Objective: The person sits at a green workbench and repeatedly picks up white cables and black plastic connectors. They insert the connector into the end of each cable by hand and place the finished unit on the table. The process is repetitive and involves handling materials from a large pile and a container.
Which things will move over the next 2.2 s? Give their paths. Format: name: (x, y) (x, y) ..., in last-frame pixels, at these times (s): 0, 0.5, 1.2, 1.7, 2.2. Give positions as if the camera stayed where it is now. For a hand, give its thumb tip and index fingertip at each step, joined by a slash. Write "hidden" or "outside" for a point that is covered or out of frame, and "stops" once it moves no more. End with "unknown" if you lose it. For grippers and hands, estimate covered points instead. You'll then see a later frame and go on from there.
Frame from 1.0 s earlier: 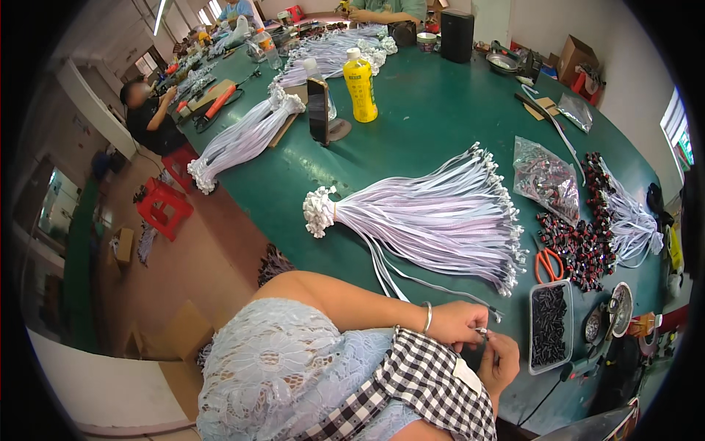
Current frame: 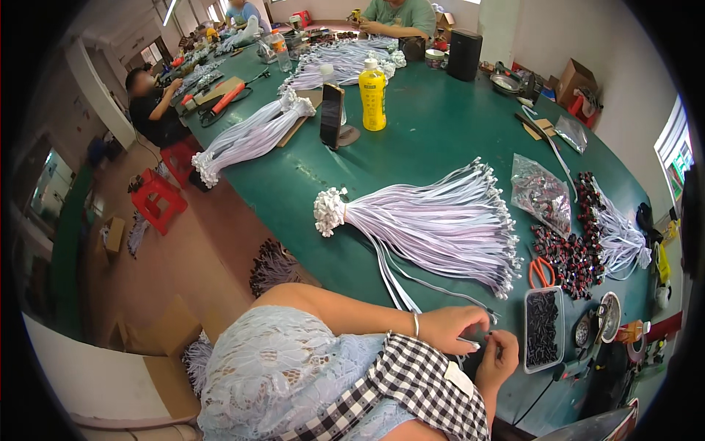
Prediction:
left hand: (471, 350)/(481, 331) (260, 125)/(244, 121) (283, 167)/(274, 162) (274, 158)/(248, 149) unknown

